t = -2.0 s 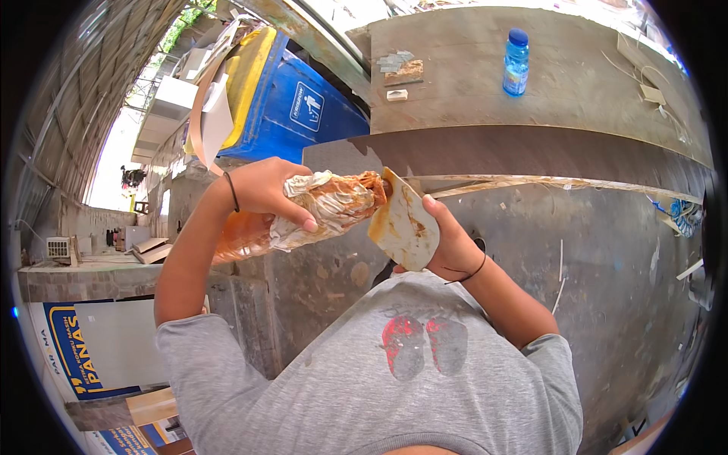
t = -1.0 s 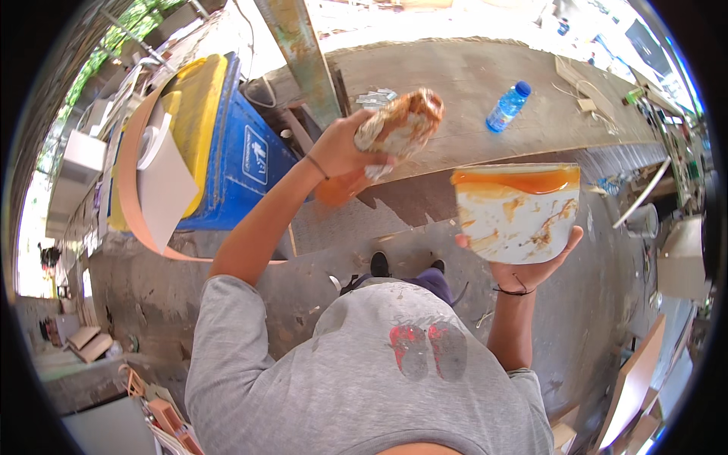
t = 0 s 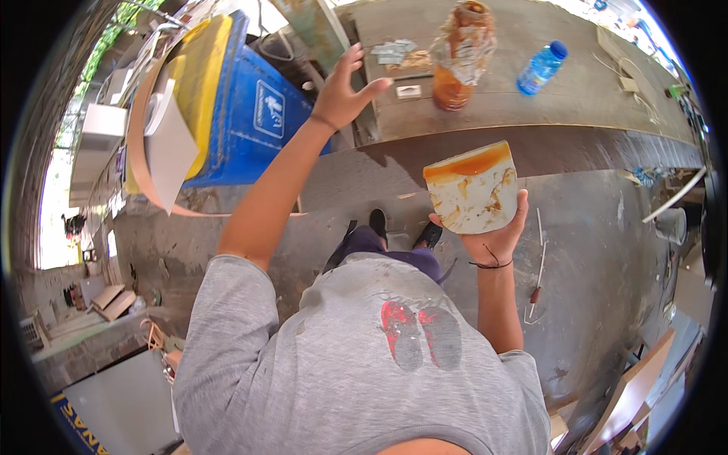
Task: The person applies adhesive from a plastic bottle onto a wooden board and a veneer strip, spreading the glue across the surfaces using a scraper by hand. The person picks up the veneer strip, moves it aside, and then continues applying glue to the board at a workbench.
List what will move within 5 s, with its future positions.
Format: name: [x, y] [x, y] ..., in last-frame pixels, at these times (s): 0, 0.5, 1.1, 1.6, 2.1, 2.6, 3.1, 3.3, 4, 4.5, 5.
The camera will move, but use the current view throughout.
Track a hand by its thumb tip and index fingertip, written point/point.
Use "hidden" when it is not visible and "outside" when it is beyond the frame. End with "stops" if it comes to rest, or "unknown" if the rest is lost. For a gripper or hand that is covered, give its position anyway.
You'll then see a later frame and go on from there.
white glue-stained scraper: [472, 189] [381, 180] [389, 202] [385, 188] [387, 191] [386, 185] [344, 176] [347, 176] [345, 174] [346, 174] [354, 169]
dark brown veneer strip: [535, 150] [504, 159] [482, 158] [485, 159] [485, 160] [486, 160] [490, 156] stops
left hand: [387, 85]/[355, 47] [349, 185]/[349, 188] [339, 184]/[347, 194] [337, 186]/[346, 190] [339, 196]/[343, 200] [340, 206]/[345, 209] stops
right hand: [527, 191]/[478, 163] [359, 204]/[378, 173] [365, 225]/[388, 201] [360, 210]/[383, 184] [361, 213]/[384, 189] [361, 209]/[381, 186] [322, 199]/[339, 174] [326, 199]/[344, 175] [324, 197]/[342, 173] [325, 195]/[343, 171] [333, 194]/[353, 173]

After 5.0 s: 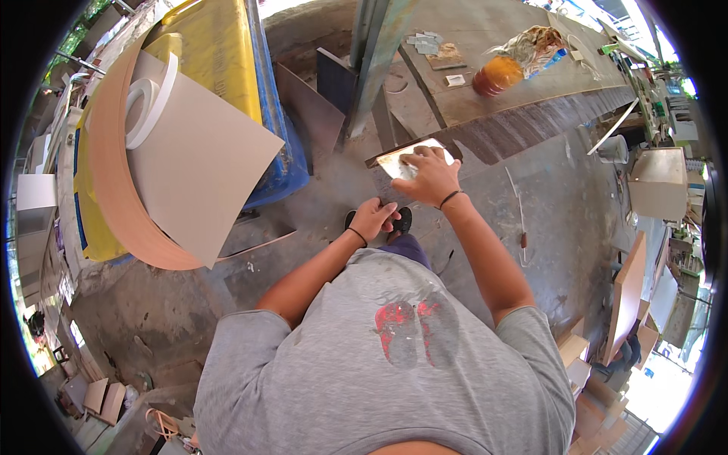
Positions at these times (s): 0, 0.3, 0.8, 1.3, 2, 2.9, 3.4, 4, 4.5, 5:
white glue-stained scraper: [412, 159] [437, 155] [434, 150] [434, 151] [474, 187] [490, 172] [490, 181] [464, 191] [510, 146] [433, 145]
right hand: [399, 189]/[406, 165] [420, 181]/[427, 153] [418, 177]/[423, 150] [419, 176]/[424, 150] [468, 213]/[471, 190] [489, 195]/[489, 177] [489, 200]/[490, 183] [477, 190]/[461, 181] [510, 151]/[511, 140] [442, 165]/[442, 160]

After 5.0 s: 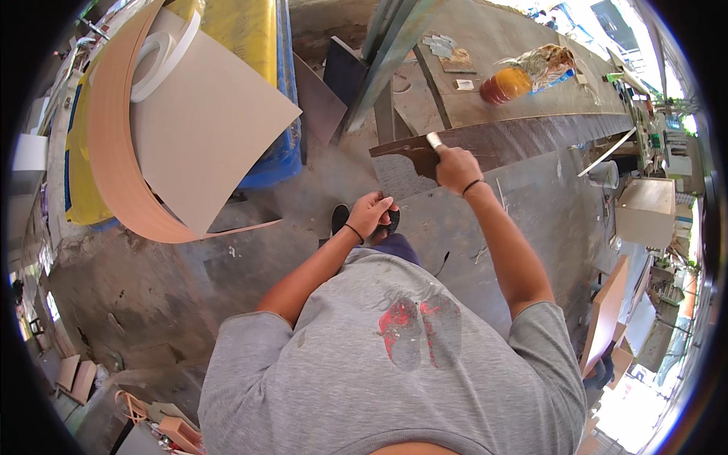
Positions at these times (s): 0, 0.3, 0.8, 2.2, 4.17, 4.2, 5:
white glue-stained scraper: [436, 143] [379, 162] [425, 189] [440, 182] [599, 97] [604, 93] [573, 67]
dark brown veneer strip: [512, 140] [511, 141] [512, 140] [512, 140] [496, 144] [496, 143] [512, 140]
left hand: [389, 199]/[391, 204] [391, 202]/[394, 203] [392, 202]/[393, 208] [365, 148]/[376, 160] [343, 159]/[353, 167] [341, 159]/[352, 168] [346, 175]/[357, 172]
right hand: [442, 163]/[442, 158] [392, 189]/[392, 181] [428, 211]/[418, 190] [441, 206]/[432, 185] [591, 119]/[592, 105] [597, 113]/[598, 100] [576, 83]/[574, 64]

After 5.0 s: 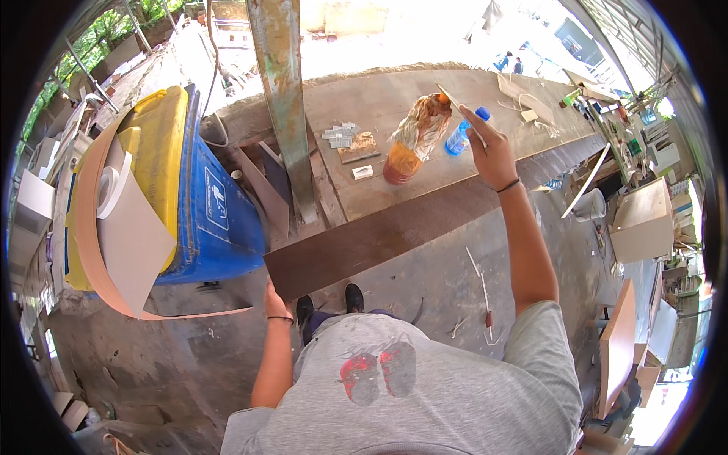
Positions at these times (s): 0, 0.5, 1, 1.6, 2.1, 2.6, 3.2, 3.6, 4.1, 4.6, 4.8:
white glue-stained scraper: [461, 111] [461, 122] [497, 133] [461, 103] [466, 130] [480, 135] [461, 121] [468, 150] [507, 155] [457, 123] [469, 129]
right hand: [469, 130]/[462, 107] [476, 149]/[463, 121] [499, 143]/[497, 135] [476, 117]/[470, 100] [483, 146]/[471, 130] [486, 137]/[481, 129] [476, 149]/[462, 121] [484, 171]/[471, 147] [514, 167]/[510, 154] [464, 151]/[448, 120] [475, 161]/[462, 130]

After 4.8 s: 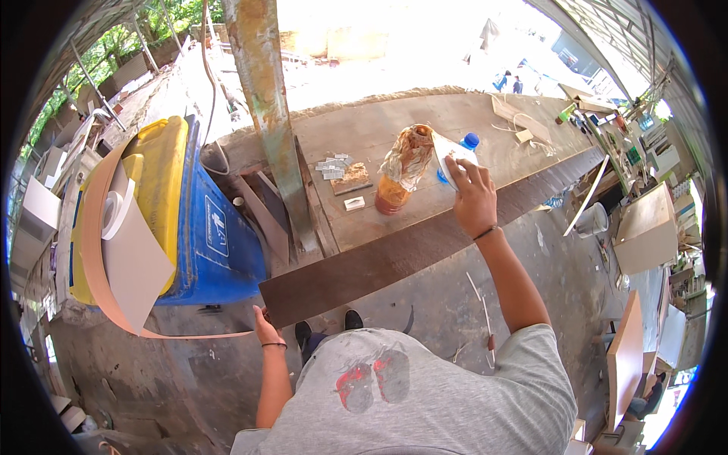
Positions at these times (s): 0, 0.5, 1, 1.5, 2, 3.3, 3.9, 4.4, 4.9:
white glue-stained scraper: [453, 158] [492, 184] [541, 159] [433, 127] [432, 139] stops
dark brown veneer strip: [430, 240] [428, 242] [428, 241] [430, 239] [410, 252] [423, 267] [438, 284] [449, 340] [412, 390]
left hand: [252, 305]/[269, 304] [249, 302]/[268, 299] [252, 303]/[262, 300] [253, 302]/[260, 297] [257, 300]/[266, 292] [201, 360]/[209, 353] [317, 396]/[257, 354] [346, 434]/[307, 374] outside/[295, 423]
right hand: [462, 189]/[447, 158] [505, 191]/[501, 178] [547, 182]/[552, 167] [456, 147]/[434, 131] [474, 194]/[484, 159] [490, 250]/[467, 237] [468, 293]/[438, 268] [396, 418]/[356, 396] [568, 320]/[546, 286]

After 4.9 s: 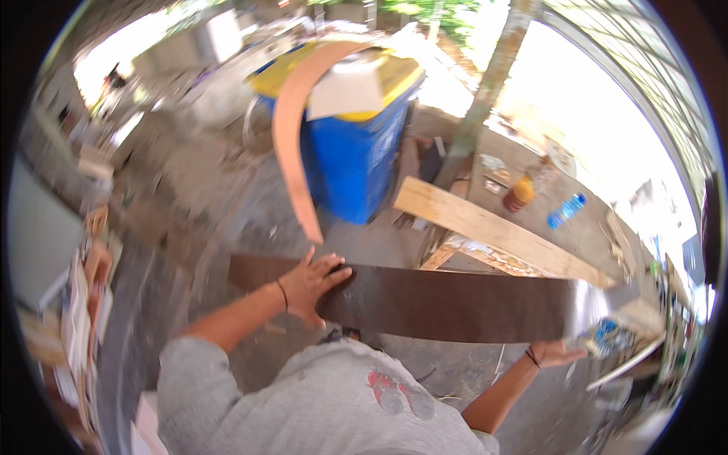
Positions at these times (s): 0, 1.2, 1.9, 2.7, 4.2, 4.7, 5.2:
dark brown veneer strip: [455, 306] [346, 327] [216, 197] [225, 93] [292, 104] [302, 108] [298, 96]
light peach veneer strip: [288, 131] [288, 131] [288, 131] [288, 131] [300, 78] [308, 91] [324, 105]
left hand: [320, 324]/[344, 265] [234, 338]/[231, 297] [231, 347]/[209, 310] [237, 318]/[211, 286] [254, 212]/[234, 184] [268, 196]/[251, 175] [275, 169]/[261, 147]
right hand: [587, 353]/[581, 322] [628, 306]/[606, 224] unknown

